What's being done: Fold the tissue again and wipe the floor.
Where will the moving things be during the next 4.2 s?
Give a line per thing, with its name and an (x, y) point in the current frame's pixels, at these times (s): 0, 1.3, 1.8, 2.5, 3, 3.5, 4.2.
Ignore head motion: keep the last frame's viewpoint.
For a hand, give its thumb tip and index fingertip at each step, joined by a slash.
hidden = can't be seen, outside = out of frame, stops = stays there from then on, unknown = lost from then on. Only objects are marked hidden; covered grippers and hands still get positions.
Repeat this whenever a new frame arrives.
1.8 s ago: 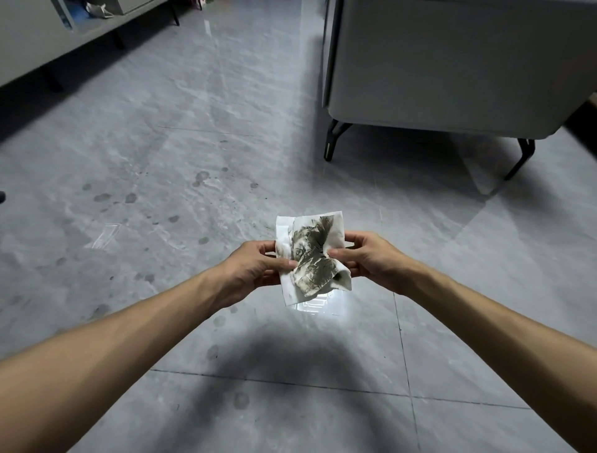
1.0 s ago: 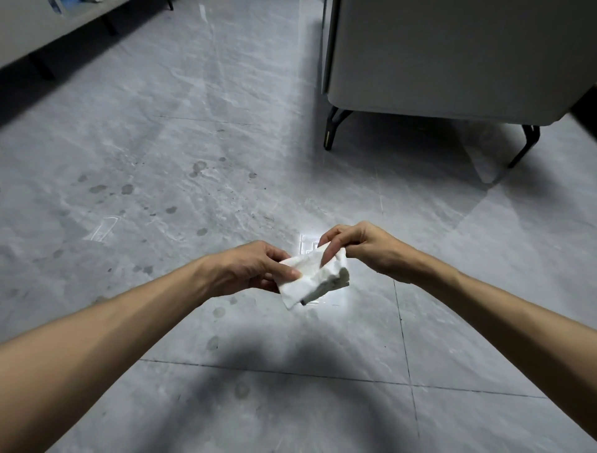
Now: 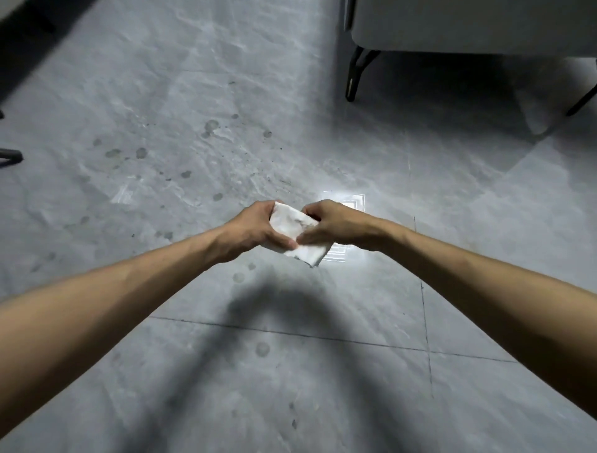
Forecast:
soiled white tissue: (300, 234) (308, 312) (327, 335) (370, 412) outside (400, 450) (192, 341)
left hand: (294, 248)/(295, 221) (305, 295)/(305, 296) (314, 328)/(309, 331) (243, 345)/(251, 332) (267, 395)/(276, 357) (242, 359)/(249, 339) (150, 342)/(160, 316)
right hand: (298, 239)/(300, 233) (309, 334)/(312, 331) (328, 333)/(319, 327) (349, 423)/(361, 423) outside (365, 443)/(373, 434) (197, 366)/(196, 352)

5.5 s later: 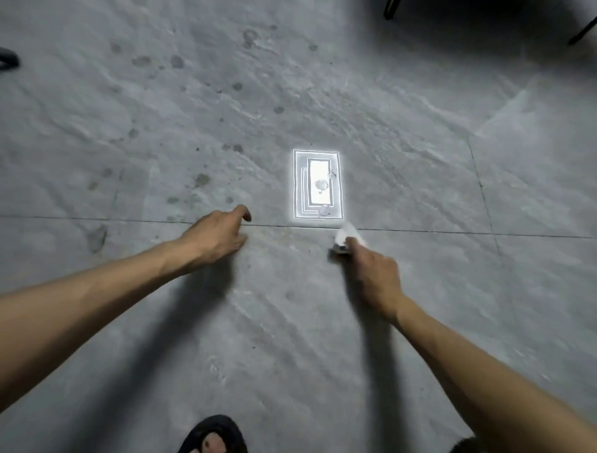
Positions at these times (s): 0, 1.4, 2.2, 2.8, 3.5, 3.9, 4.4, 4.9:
soiled white tissue: (347, 240) (201, 232) (290, 140) (338, 177) (255, 151) (334, 88) (312, 86) (349, 116)
left hand: (237, 233)/(246, 216) (126, 213)/(136, 189) (155, 177)/(147, 156) (234, 180)/(241, 168) (226, 141)/(230, 128) (208, 114)/(209, 105) (208, 108)/(204, 106) (215, 107)/(214, 96)
right hand: (365, 253)/(363, 240) (224, 219)/(220, 217) (308, 146)/(305, 136) (353, 190)/(343, 170) (262, 169)/(256, 147) (327, 92)/(332, 87) (301, 104)/(298, 88) (349, 131)/(347, 112)

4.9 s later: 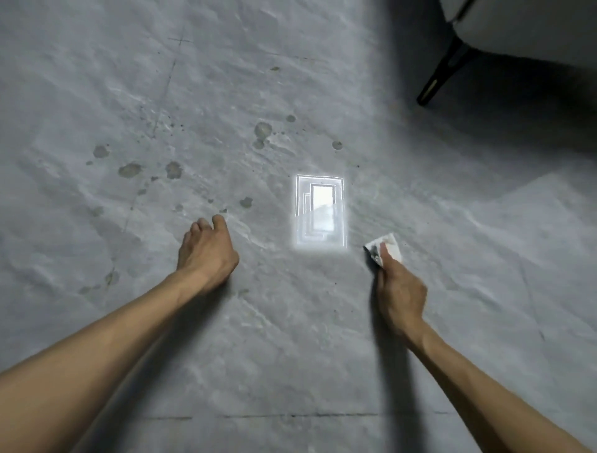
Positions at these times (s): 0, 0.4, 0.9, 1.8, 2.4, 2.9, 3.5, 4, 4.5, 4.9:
soiled white tissue: (383, 250) (339, 282) (363, 281) (325, 328) (338, 256) (454, 231) (428, 208) (376, 246) (369, 272) (317, 294)
left hand: (218, 247)/(217, 226) (296, 282)/(296, 253) (264, 268)/(268, 241) (266, 269)/(281, 243) (268, 272)/(279, 247) (297, 244)/(304, 222) (293, 246)/(301, 219) (259, 261)/(277, 236) (203, 279)/(219, 249) (183, 299)/(196, 265)
right hand: (383, 270)/(381, 244) (342, 271)/(332, 271) (340, 301)/(343, 280) (343, 343)/(317, 321) (353, 274)/(337, 248) (460, 250)/(453, 230) (422, 225)/(419, 210) (374, 261)/(375, 240) (351, 293)/(350, 265) (340, 319)/(331, 288)

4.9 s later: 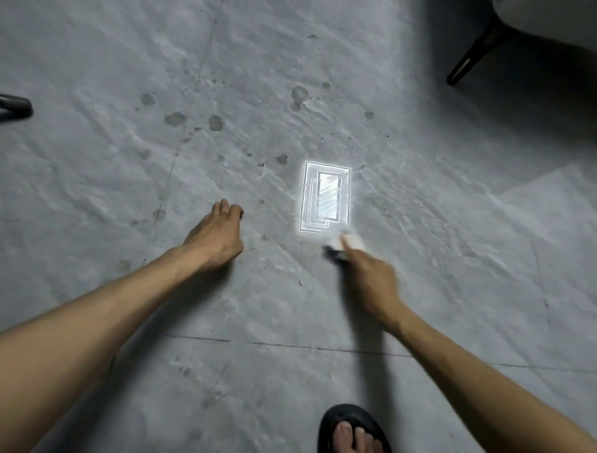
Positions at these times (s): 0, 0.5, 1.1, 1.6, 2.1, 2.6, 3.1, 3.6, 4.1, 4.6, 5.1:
soiled white tissue: (345, 247) (354, 248) (382, 228) (415, 231) (389, 194) (343, 103) (293, 86) (286, 120) (293, 110) (345, 36) (305, 36)
left hand: (226, 236)/(236, 209) (228, 231)/(237, 209) (227, 231)/(235, 211) (228, 231)/(235, 209) (265, 186)/(271, 161) (265, 116)/(259, 107) (261, 115)/(258, 104) (260, 114)/(255, 98) (263, 104)/(261, 99) (267, 134)/(260, 73) (267, 132)/(258, 70)
right hand: (366, 270)/(359, 241) (362, 268)/(353, 239) (391, 244)/(390, 221) (417, 251)/(415, 231) (394, 211)/(391, 190) (339, 125)/(335, 115) (301, 102)/(292, 93) (305, 123)/(287, 115) (311, 118)/(291, 105) (343, 42)/(342, 47) (310, 50)/(304, 43)

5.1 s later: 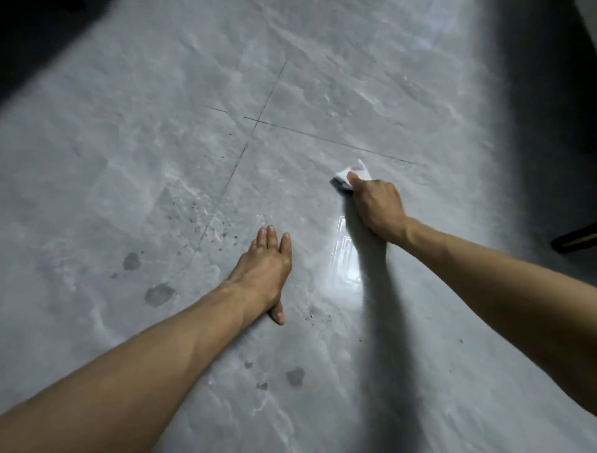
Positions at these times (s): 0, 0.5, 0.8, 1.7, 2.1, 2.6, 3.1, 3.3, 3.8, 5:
soiled white tissue: (352, 177) (304, 273) (452, 261) (346, 370) (374, 302) (367, 376) (371, 336) (225, 378) (211, 313) (172, 207)
left hand: (281, 320)/(282, 227) (282, 321)/(284, 227) (279, 320)/(284, 227) (281, 322)/(284, 275) (280, 323)/(285, 276) (279, 321)/(286, 277) (258, 335)/(276, 303) (193, 342)/(217, 308) (63, 293)/(46, 264) (43, 288)/(43, 255)
right hand: (356, 194)/(350, 182) (330, 299)/(307, 274) (464, 283)/(445, 257) (379, 391)/(357, 353) (369, 334)/(360, 306) (379, 412)/(365, 366) (355, 365)/(359, 330) (254, 407)/(229, 369) (217, 343)/(205, 306) (181, 220)/(168, 206)

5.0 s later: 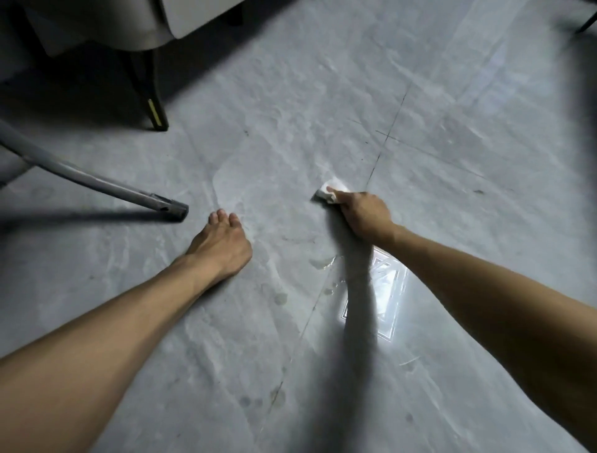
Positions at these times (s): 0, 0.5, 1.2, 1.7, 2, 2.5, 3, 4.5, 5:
soiled white tissue: (332, 191) (354, 223) (317, 317) (318, 314) (418, 303) (316, 206) (298, 215) (412, 349) (442, 281)
left hand: (234, 235)/(227, 210) (237, 236)/(227, 212) (236, 237)/(226, 213) (240, 240)/(228, 212) (234, 239)/(227, 216) (172, 288)/(165, 255) (168, 288)/(163, 256) (315, 366)/(305, 322) (308, 361)/(304, 318)
right hand: (340, 203)/(326, 190) (360, 246)/(344, 223) (339, 333)/(310, 309) (350, 330)/(328, 302) (417, 325)/(422, 302) (311, 223)/(305, 207) (310, 229)/(299, 210) (411, 398)/(389, 361) (453, 300)/(438, 276)

